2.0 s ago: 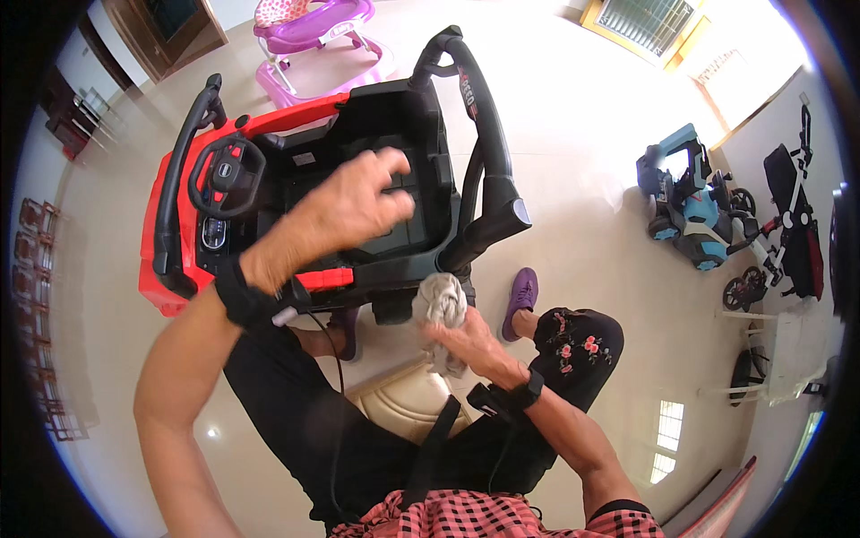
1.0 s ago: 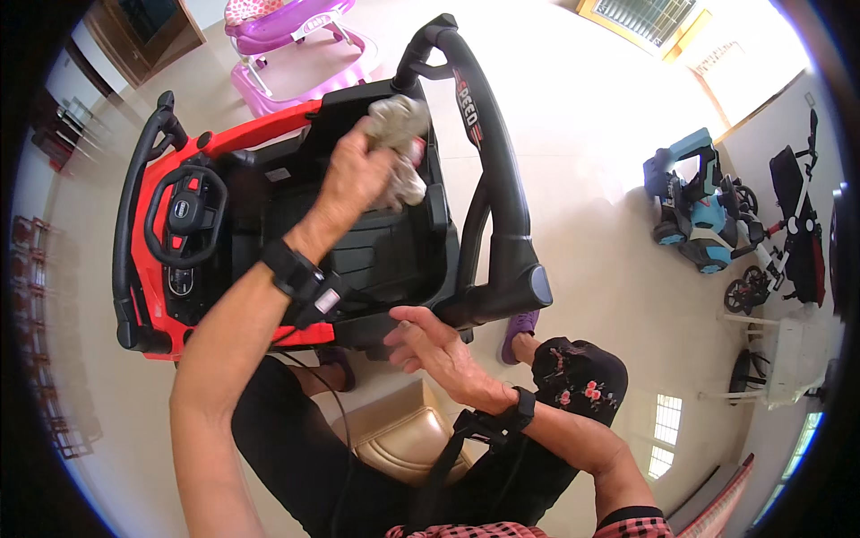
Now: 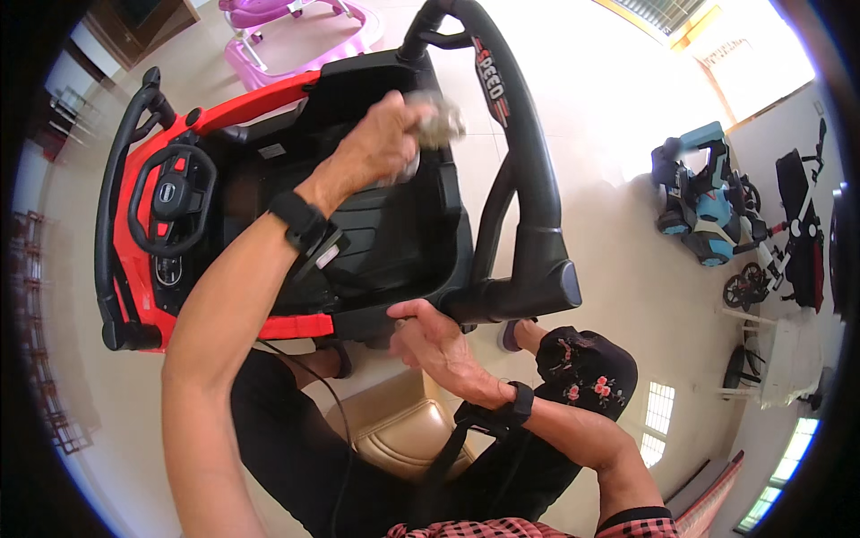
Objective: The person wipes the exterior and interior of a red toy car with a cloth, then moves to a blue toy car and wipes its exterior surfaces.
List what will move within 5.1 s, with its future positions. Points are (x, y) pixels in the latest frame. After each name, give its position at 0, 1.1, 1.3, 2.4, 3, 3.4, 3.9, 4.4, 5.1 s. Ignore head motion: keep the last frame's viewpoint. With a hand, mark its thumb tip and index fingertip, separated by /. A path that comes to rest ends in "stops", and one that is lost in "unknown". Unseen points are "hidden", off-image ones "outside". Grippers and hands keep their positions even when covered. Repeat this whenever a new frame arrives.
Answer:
off-white cleaning cloth: (430, 126) (401, 252) (388, 263) (356, 256) (287, 171) (296, 182) (286, 244) (296, 280) (277, 190)
left hand: (403, 137)/(426, 117) (390, 260)/(386, 251) (375, 272)/(377, 256) (334, 251)/(341, 241) (274, 180)/(279, 166) (291, 202)/(295, 186) (275, 239)/(279, 230) (278, 269)/(282, 264) (275, 174)/(269, 168)
right hand: (402, 326)/(392, 315) (396, 338)/(385, 324) (399, 339)/(386, 326) (397, 343)/(383, 332) (407, 354)/(394, 344) (406, 352)/(393, 344) (403, 359)/(394, 346) (403, 361)/(393, 347) (394, 350)/(387, 347)

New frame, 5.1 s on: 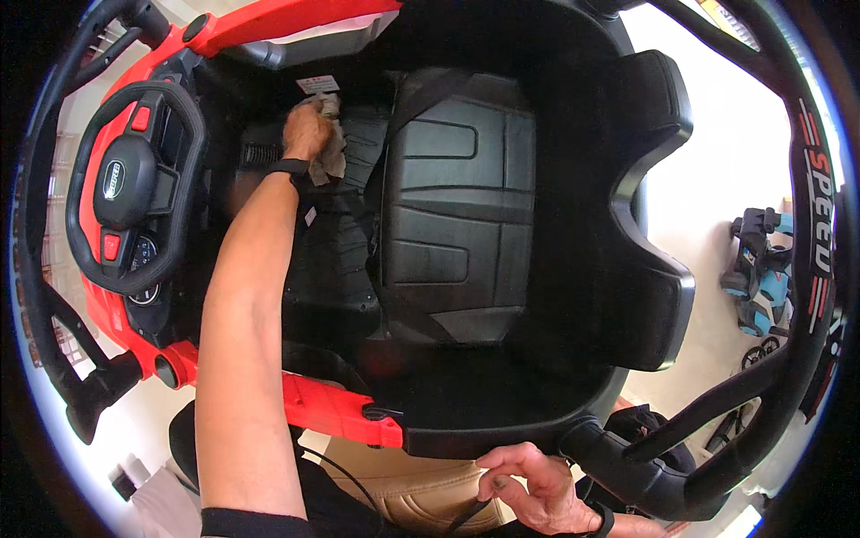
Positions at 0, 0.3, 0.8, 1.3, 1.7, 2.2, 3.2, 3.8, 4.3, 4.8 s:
off-white cleaning cloth: (328, 137) (381, 125) (348, 270) (242, 228) (326, 286) (355, 239) (368, 316) (509, 489) (562, 435) (626, 400)
red and black ride-on toy car: (390, 215) (390, 215) (390, 215) (390, 215) (390, 215) (390, 215) (390, 215) (390, 215) (390, 215) (465, 313)
left hand: (329, 116)/(322, 104) (377, 121)/(383, 112) (333, 253)/(340, 244) (286, 232)/(284, 224) (313, 278)/(319, 270) (346, 203)/(354, 204) (353, 309)/(357, 303) (478, 524)/(499, 495) (628, 518)/(677, 465) (696, 490)/(708, 419)
right hand: (498, 477)/(483, 462) (495, 476)/(485, 462) (490, 478)/(481, 458) (492, 483)/(480, 460) (484, 488)/(475, 464) (489, 480)/(477, 466) (482, 474)/(478, 460) (551, 520)/(484, 458) (602, 419)/(559, 417) (664, 390)/(636, 386)

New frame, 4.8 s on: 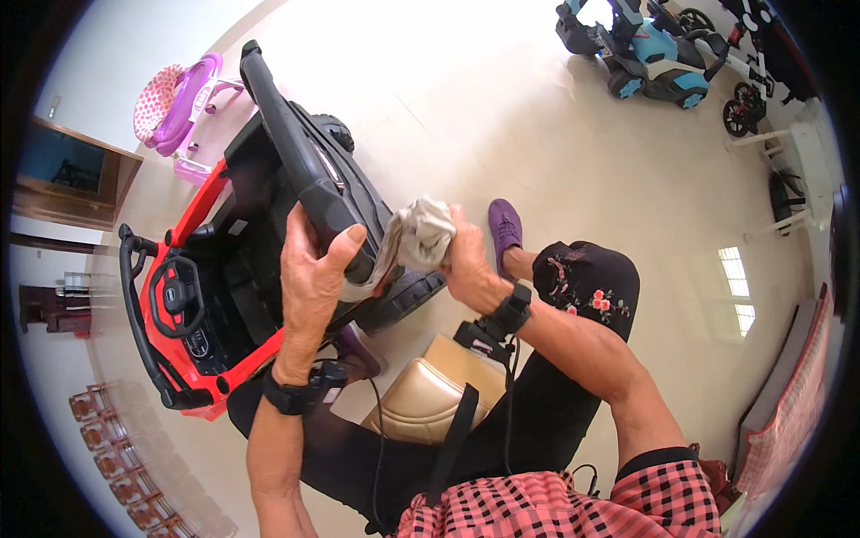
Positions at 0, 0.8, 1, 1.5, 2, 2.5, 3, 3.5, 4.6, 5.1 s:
off-white cleaning cloth: (418, 235) (346, 260) (339, 256) (344, 252) (353, 267) (320, 239) (342, 258) (325, 241) (341, 222) (326, 191)
red and black ride-on toy car: (262, 249) (245, 243) (252, 231) (255, 230) (265, 232) (270, 234) (267, 237) (270, 220) (276, 206) (269, 202)
left hand: (359, 226)/(330, 197) (329, 302)/(277, 261) (301, 246)/(241, 205) (306, 180)/(293, 147) (294, 183)/(287, 160) (295, 183)/(291, 167) (293, 180)/(289, 166) (276, 171)/(283, 159) (285, 181)/(294, 167) (287, 180)/(292, 168)
right hand: (445, 206)/(423, 223) (363, 306)/(338, 272) (348, 278)/(325, 250) (345, 288)/(339, 273) (365, 298)/(351, 288) (328, 242)/(327, 230) (362, 305)/(349, 290) (333, 247)/(327, 233) (339, 225)/(326, 220) (322, 199)/(326, 192)

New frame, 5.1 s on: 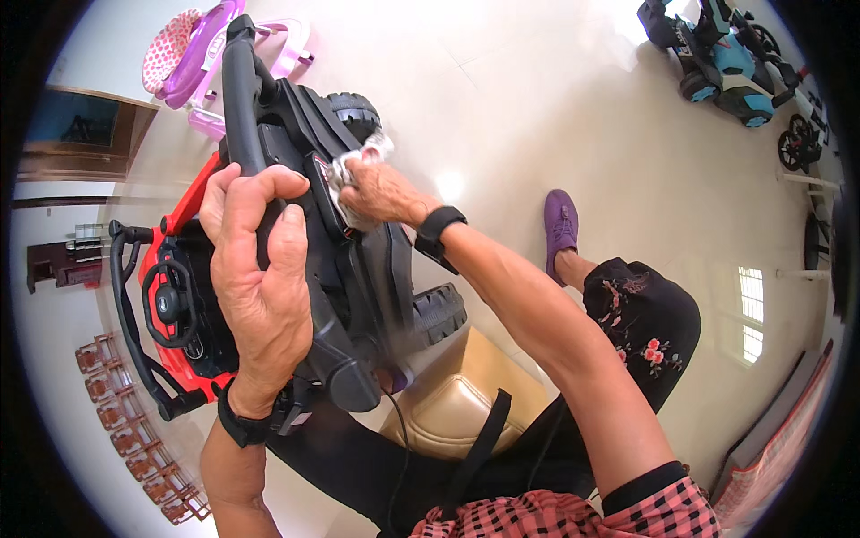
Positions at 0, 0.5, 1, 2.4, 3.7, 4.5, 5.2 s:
off-white cleaning cloth: (353, 178) (363, 181) (290, 104) (321, 119) (406, 331) (365, 159) (388, 210)
red and black ride-on toy car: (266, 253) (242, 235) (247, 215) (285, 191) (260, 288) (290, 237) (290, 237)
left hand: (293, 214)/(299, 192) (300, 236)/(305, 215) (308, 234)/(307, 205) (305, 255)/(297, 227) (301, 201)/(303, 195) (302, 226)/(302, 212) (306, 225)/(303, 210)
right hand: (347, 188)/(353, 177) (336, 157)/(341, 158) (277, 123)/(282, 106) (330, 108)/(332, 107) (392, 320)/(413, 310) (368, 145)/(381, 157) (393, 200)/(401, 205)

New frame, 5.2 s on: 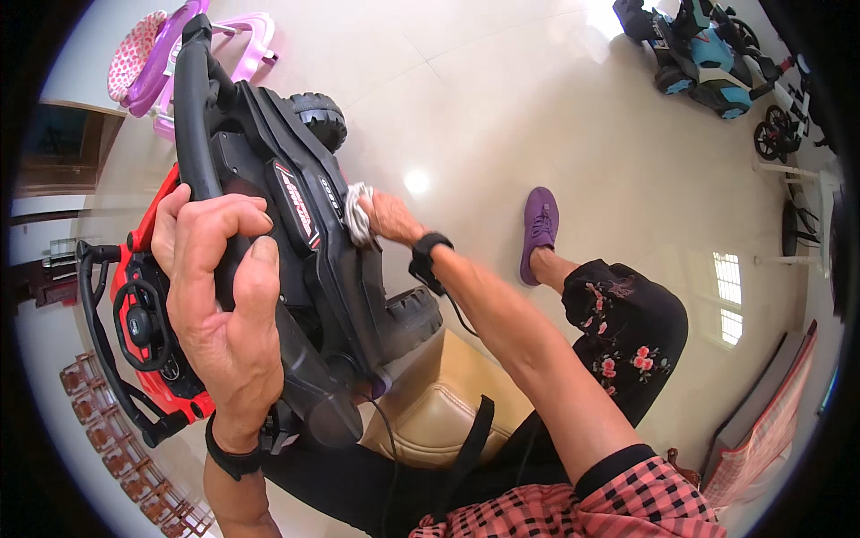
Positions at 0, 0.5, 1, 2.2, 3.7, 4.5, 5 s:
off-white cleaning cloth: (357, 214) (366, 180) (361, 208) (397, 335) (393, 336) (359, 344) (360, 339)
red and black ride-on toy car: (249, 262) (268, 235) (257, 253) (213, 359) (216, 343) (218, 350) (213, 360)
left hand: (265, 247)/(260, 230) (266, 260)/(262, 236) (263, 253)/(256, 235) (268, 204)/(268, 194) (264, 190)/(266, 188) (260, 200)/(261, 196) (260, 206)/(266, 199)
right hand: (362, 203)/(370, 207) (362, 176)/(371, 188) (361, 192)/(370, 200) (385, 328)/(407, 329) (394, 325)/(402, 331) (362, 350)/(361, 343) (357, 311)/(353, 330)

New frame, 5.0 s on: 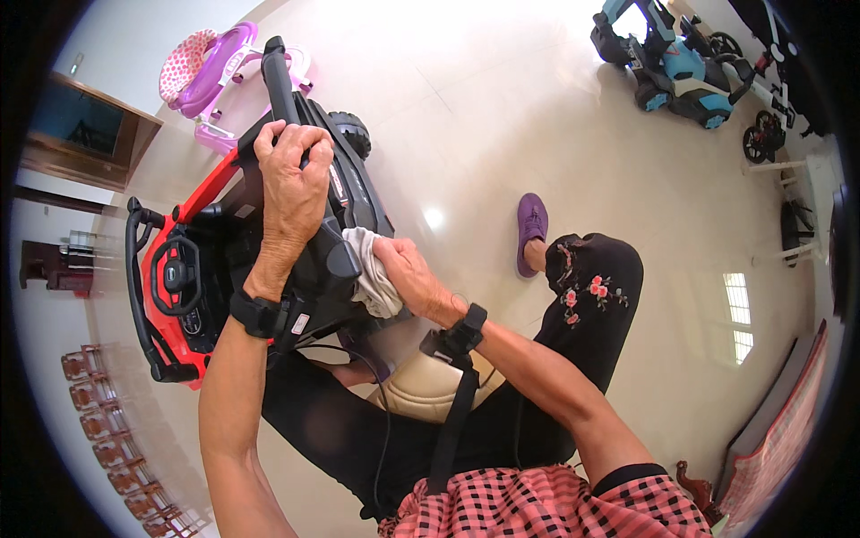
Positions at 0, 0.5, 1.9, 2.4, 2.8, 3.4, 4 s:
off-white cleaning cloth: (371, 272) (369, 276) (340, 244) (334, 165) (354, 213) (328, 196) (293, 129)
red and black ride-on toy car: (262, 245) (249, 253) (259, 235) (257, 223) (255, 225) (259, 203) (239, 207)
left hand: (326, 142)/(328, 143) (321, 143)/(324, 146) (312, 249)/(291, 222) (319, 267)/(298, 226) (319, 270)/(298, 228) (323, 277)/(298, 240) (341, 275)/(306, 241)
right hand: (372, 245)/(366, 267) (359, 256)/(359, 266) (335, 234)/(336, 239) (311, 183)/(319, 181) (329, 253)/(337, 241) (319, 170)/(330, 179) (309, 137)/(302, 129)

